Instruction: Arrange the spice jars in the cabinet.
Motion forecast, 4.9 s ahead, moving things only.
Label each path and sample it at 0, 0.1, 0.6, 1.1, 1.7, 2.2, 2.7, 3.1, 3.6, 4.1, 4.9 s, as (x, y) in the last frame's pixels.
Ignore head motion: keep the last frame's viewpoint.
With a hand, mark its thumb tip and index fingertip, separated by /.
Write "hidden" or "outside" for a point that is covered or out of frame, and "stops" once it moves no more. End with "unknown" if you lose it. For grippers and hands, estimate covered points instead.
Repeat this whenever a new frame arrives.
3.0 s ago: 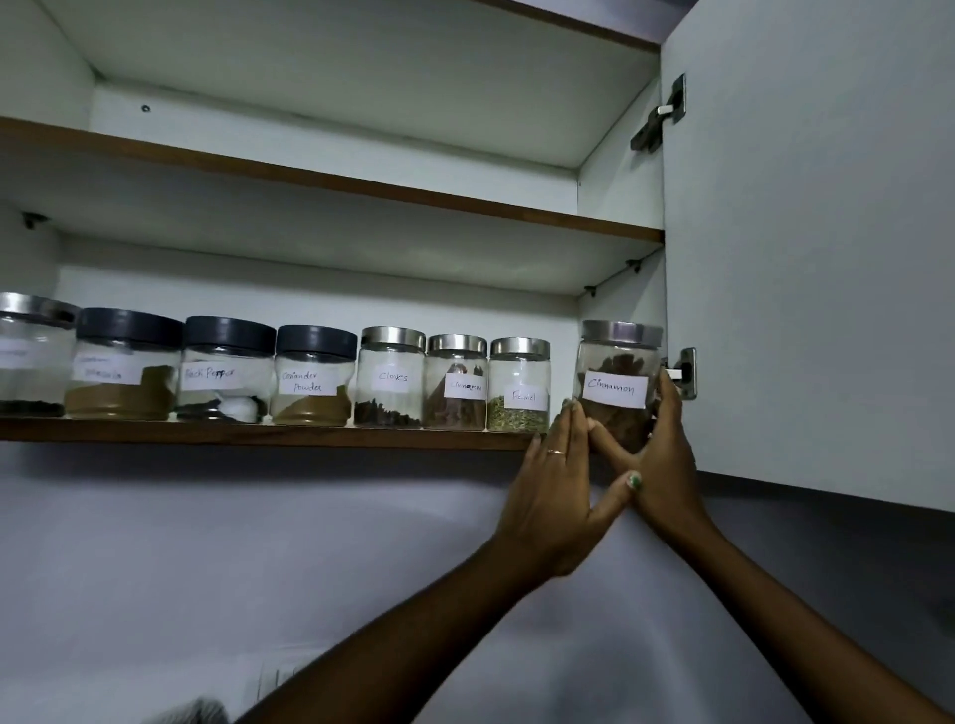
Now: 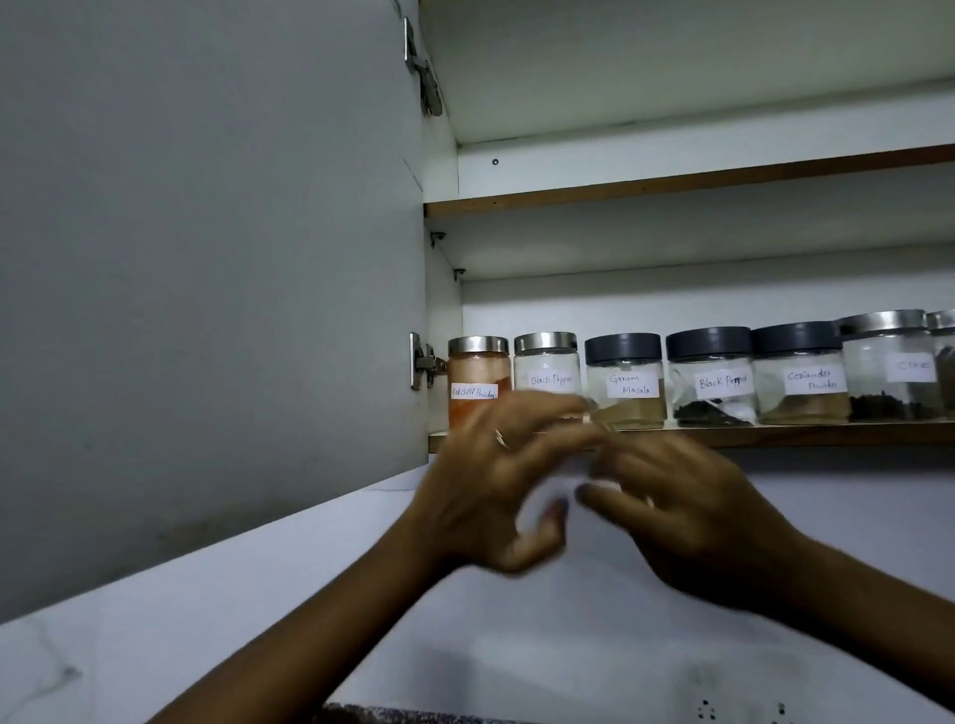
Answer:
red chilli powder jar with steel lid: (479, 379) (479, 379) (479, 379) (482, 388) (488, 392) (490, 395) (490, 396) (493, 401) (499, 394) stops
black pepper jar with steel lid: (546, 373) (546, 373) (546, 373) (547, 384) (544, 387) (538, 394) (532, 399) (531, 403) (541, 389) stops

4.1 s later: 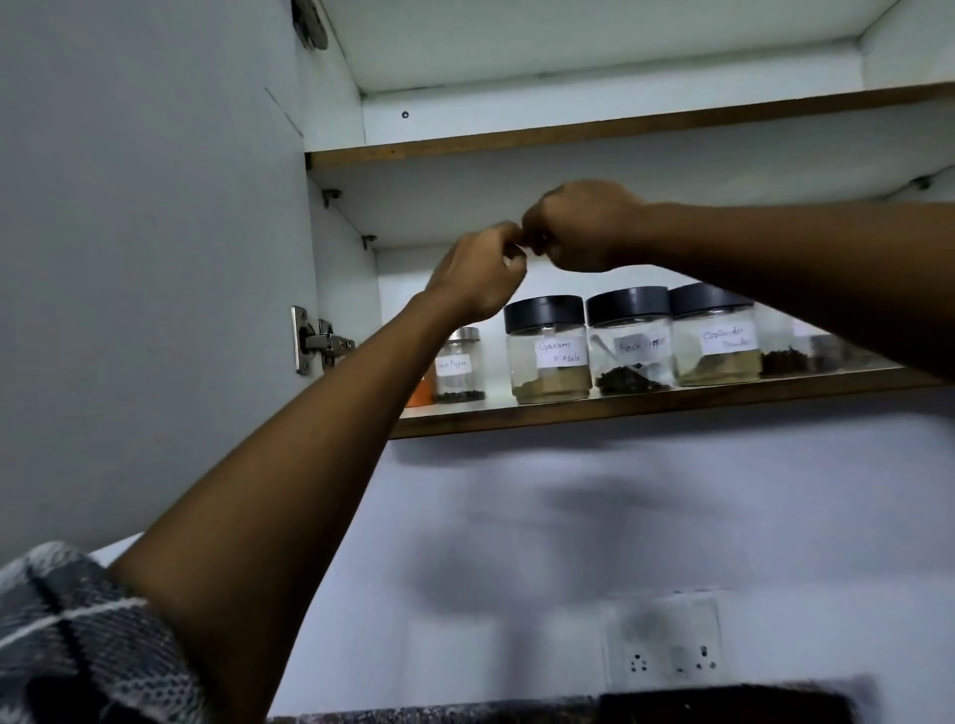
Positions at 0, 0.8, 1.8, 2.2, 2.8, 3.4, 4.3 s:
garam masala jar with dark lid: (548, 349) (548, 352) (518, 361) (510, 362) (513, 367) (510, 352) (510, 352)
black pepper jar with dark lid and spoon: (631, 342) (625, 344) (577, 354) (562, 357) (559, 362) (572, 357) (572, 357)
cloves jar with steel lid: (788, 343) (788, 343) (788, 343) (788, 343) (788, 343) (788, 343) (858, 314)
left hand: (518, 253)/(527, 240) (551, 300)/(560, 305) (511, 328)/(532, 326) (500, 338)/(521, 327) (506, 346)/(512, 311) (564, 247)/(552, 255) (735, 270)/(725, 267)
right hand: (546, 239)/(533, 247) (642, 297)/(612, 300) (588, 328)/(568, 324) (571, 336)/(552, 330) (576, 363)/(552, 315) (597, 265)/(584, 261) (847, 260)/(802, 235)

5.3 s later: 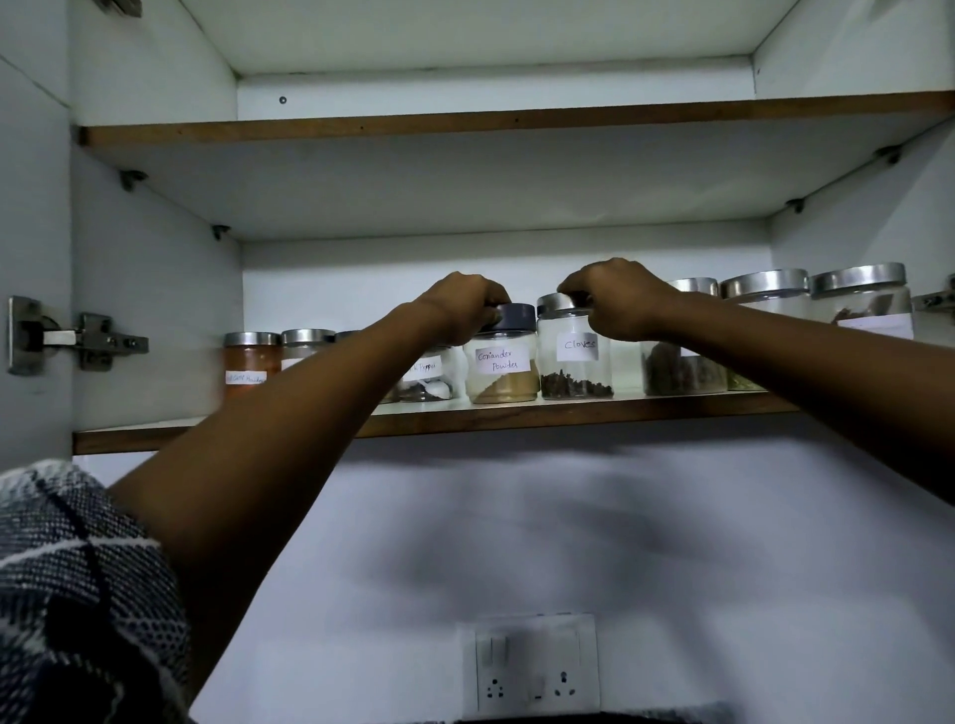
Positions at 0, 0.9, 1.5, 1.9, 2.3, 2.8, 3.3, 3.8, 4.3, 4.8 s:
coriander powder jar with dark lid: (501, 355) (479, 362) (480, 364) (483, 349) stops
cloves jar with steel lid: (573, 348) (532, 358) (532, 363) (540, 368) stops
smaller cinnamon jar with steel lid: (683, 355) (683, 355) (683, 355) (683, 355) (683, 355) (683, 355) (683, 355) (693, 339) (678, 341) (652, 344)
fennel jar with steel lid: (767, 313) (767, 313) (767, 313) (767, 313) (767, 313) (767, 313) (767, 313) (782, 333) (763, 337) (733, 341)
left hand: (493, 309)/(503, 309) (466, 338)/(483, 319) (447, 347)/(481, 303) (485, 363)/(482, 308) (477, 285)/(490, 280) (541, 223)/(552, 231) (701, 224)/(707, 226) (669, 285)/(678, 287) (652, 292)/(666, 285) (602, 312)/(629, 294)
right hand: (603, 304)/(579, 307) (542, 335)/(527, 320) (535, 349)/(521, 323) (541, 332)/(526, 286) (513, 347)/(505, 343) (610, 212)/(606, 196) (830, 191)/(812, 194) (835, 287)/(787, 284) (789, 296)/(741, 283) (747, 307)/(711, 296)

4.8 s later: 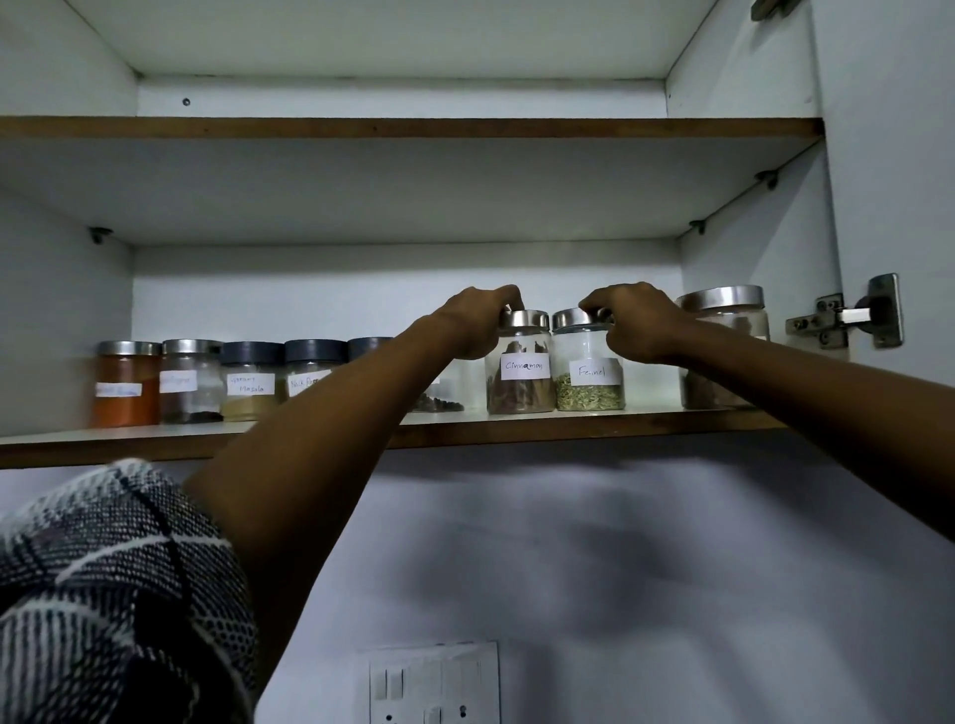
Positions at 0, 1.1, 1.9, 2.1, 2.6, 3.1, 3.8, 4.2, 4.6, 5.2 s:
smaller cinnamon jar with steel lid: (519, 363) (495, 370) (490, 361) stops
fennel jar with steel lid: (588, 361) (542, 372) (554, 363) stops
cinnamon jar with steel lid and wide label: (725, 346) (725, 346) (725, 346) (725, 346) (725, 346) (720, 351) (643, 361) (613, 365) (599, 367) (602, 369)
left hand: (478, 328)/(511, 310) (454, 355)/(489, 317) (484, 314)/(506, 285) (544, 273)/(569, 253) (668, 257)/(699, 227) (685, 312)/(713, 286) (611, 323)/(633, 297) (589, 334)/(602, 315) (574, 347)/(586, 324) (587, 350)/(599, 323)
right hand: (618, 326)/(589, 314) (556, 351)/(549, 349) (540, 352)/(525, 349) (572, 320)/(557, 322) (756, 246)/(722, 238) (791, 309)/(733, 282) (684, 335)/(651, 317) (639, 348)/(621, 333) (619, 365)/(605, 337) (623, 369)/(611, 333)

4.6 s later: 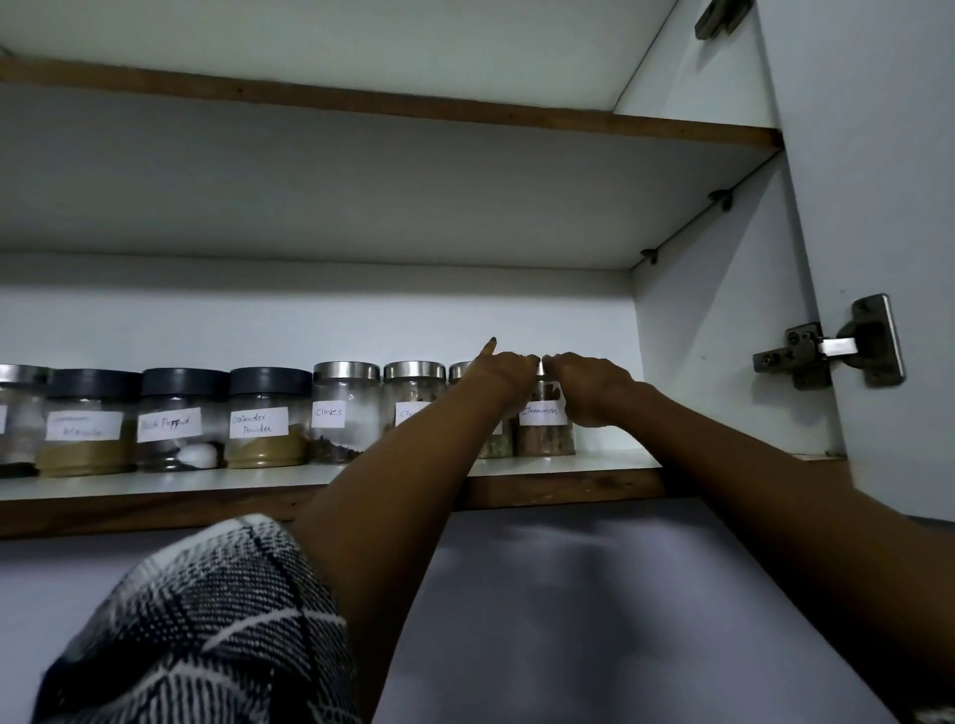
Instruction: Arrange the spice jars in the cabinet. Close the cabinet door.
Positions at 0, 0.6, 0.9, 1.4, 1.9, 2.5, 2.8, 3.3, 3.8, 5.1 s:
wooden cabinet door with white scuff mark: (880, 239) (880, 239) (880, 239) (880, 239) (880, 239) (880, 239) outside outside outside (591, 133)
left hand: (512, 384)/(528, 357) (524, 386)/(540, 355) (528, 380)/(545, 381) (607, 348)/(619, 361) unknown
right hand: (564, 406)/(549, 373) (567, 411)/(555, 367) (598, 391)/(577, 380) (731, 483)/(696, 451) unknown

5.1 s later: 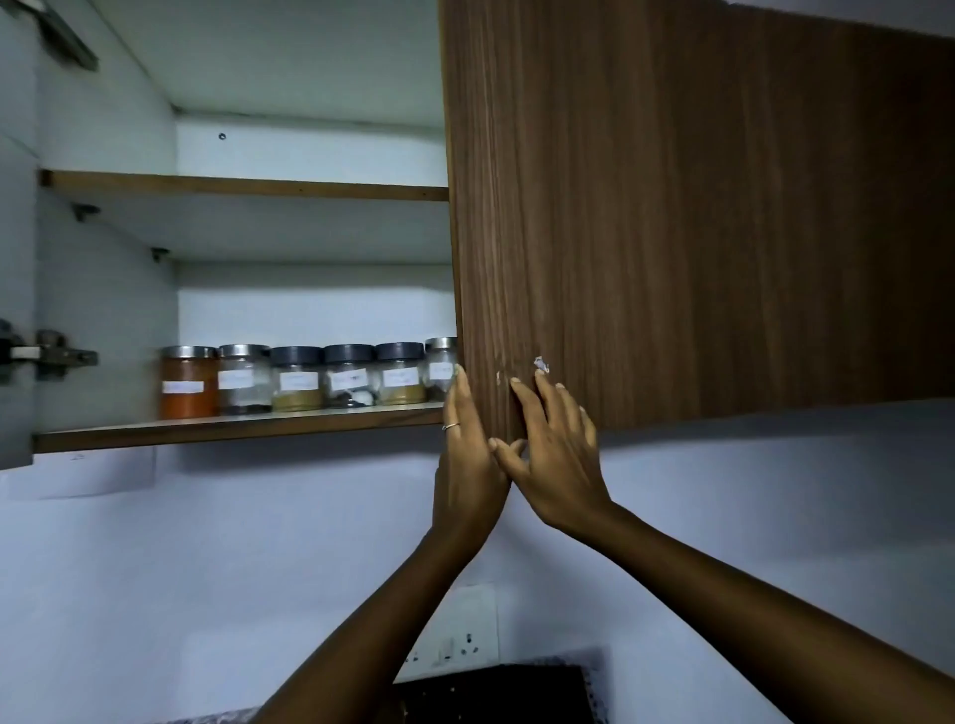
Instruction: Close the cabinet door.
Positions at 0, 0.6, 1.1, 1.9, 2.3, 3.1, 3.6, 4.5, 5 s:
wooden cabinet door with white scuff mark: (612, 202) (603, 225) (588, 245) (506, 198) stops
plain wooden cabinet door: (16, 239) (16, 239) (16, 239) (16, 239) (16, 239) outside outside (208, 142) (247, 186)
left hand: (522, 431)/(459, 360) (486, 448)/(478, 383) (482, 443)/(478, 382) (367, 425)/(358, 410) outside unknown
right hand: (493, 432)/(514, 373) (508, 491)/(510, 407) (504, 487)/(510, 401) (382, 419)/(381, 433) outside unknown

